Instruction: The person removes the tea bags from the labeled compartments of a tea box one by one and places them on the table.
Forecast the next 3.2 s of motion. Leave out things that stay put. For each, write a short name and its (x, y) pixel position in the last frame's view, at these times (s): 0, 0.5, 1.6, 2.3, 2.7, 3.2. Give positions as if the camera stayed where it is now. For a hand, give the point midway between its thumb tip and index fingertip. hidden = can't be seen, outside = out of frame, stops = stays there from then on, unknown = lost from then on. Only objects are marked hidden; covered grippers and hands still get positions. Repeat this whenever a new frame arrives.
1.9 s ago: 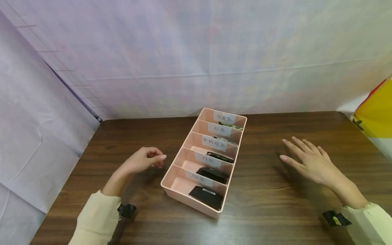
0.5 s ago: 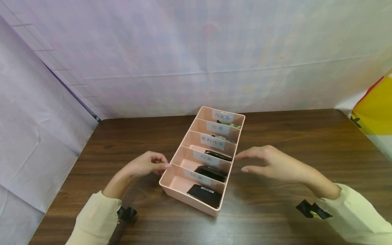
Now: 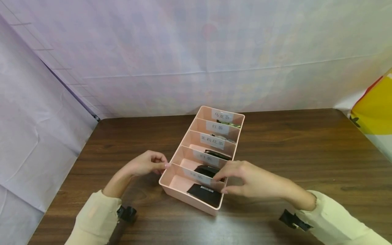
black tea bag with light green label: (204, 195) (203, 194) (205, 186) (205, 185) (205, 172) (231, 142)
right hand: (222, 184) (217, 196) (220, 185) (223, 173) (226, 160) (251, 129)

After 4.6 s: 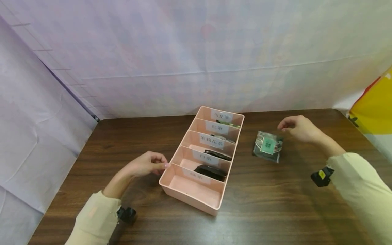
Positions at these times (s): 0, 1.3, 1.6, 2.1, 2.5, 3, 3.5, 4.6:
black tea bag with light green label: (268, 146) (262, 140) (260, 133) (258, 129) stops
right hand: (284, 129) (270, 139) (269, 132) (267, 128) (266, 128) (267, 127) (261, 126) (228, 161)

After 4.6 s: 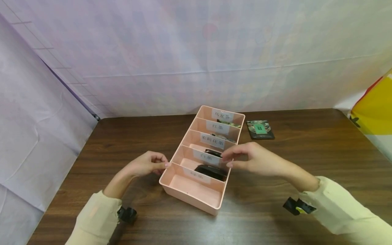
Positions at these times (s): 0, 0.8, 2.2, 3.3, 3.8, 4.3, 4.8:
black tea bag with red label: (213, 170) (211, 170) (215, 162) (249, 137) (270, 136) (286, 137) (296, 138)
right hand: (229, 161) (225, 172) (231, 154) (267, 124) (287, 122) (302, 125) (313, 126)

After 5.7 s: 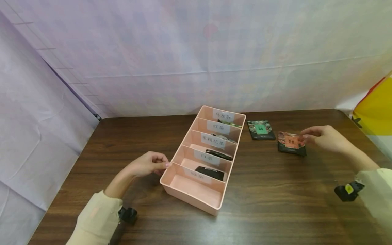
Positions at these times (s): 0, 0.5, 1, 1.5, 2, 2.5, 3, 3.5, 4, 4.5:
black tea bag with red label: (292, 144) (291, 143) (290, 139) (287, 134) (285, 129) stops
right hand: (304, 134) (295, 142) (296, 139) (296, 131) (292, 126) (293, 125) (285, 119) (256, 126) (232, 159) (226, 174)

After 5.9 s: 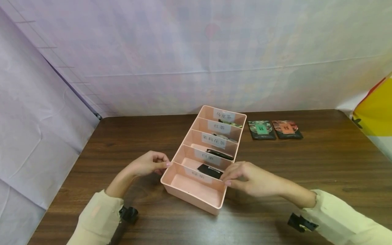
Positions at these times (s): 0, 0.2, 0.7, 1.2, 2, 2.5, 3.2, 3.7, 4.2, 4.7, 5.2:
floral tea bag with teal label: (210, 171) (210, 172) (210, 173) (210, 174) (215, 164) (231, 151) (263, 145) (289, 146) (313, 144) (322, 141) (316, 146)
right hand: (227, 182) (228, 181) (229, 181) (229, 179) (236, 156) (253, 137) (283, 130) (308, 129) (334, 130) (345, 129) (348, 129)

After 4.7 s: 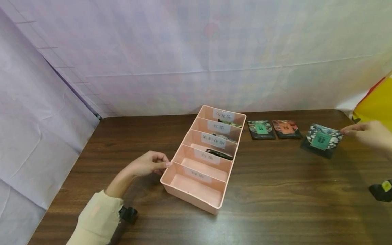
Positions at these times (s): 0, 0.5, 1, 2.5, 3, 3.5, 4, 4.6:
floral tea bag with teal label: (322, 141) (316, 146) (315, 146) hidden (312, 129) (311, 128) (312, 132) (312, 132)
right hand: (345, 128) (347, 129) (324, 139) unknown

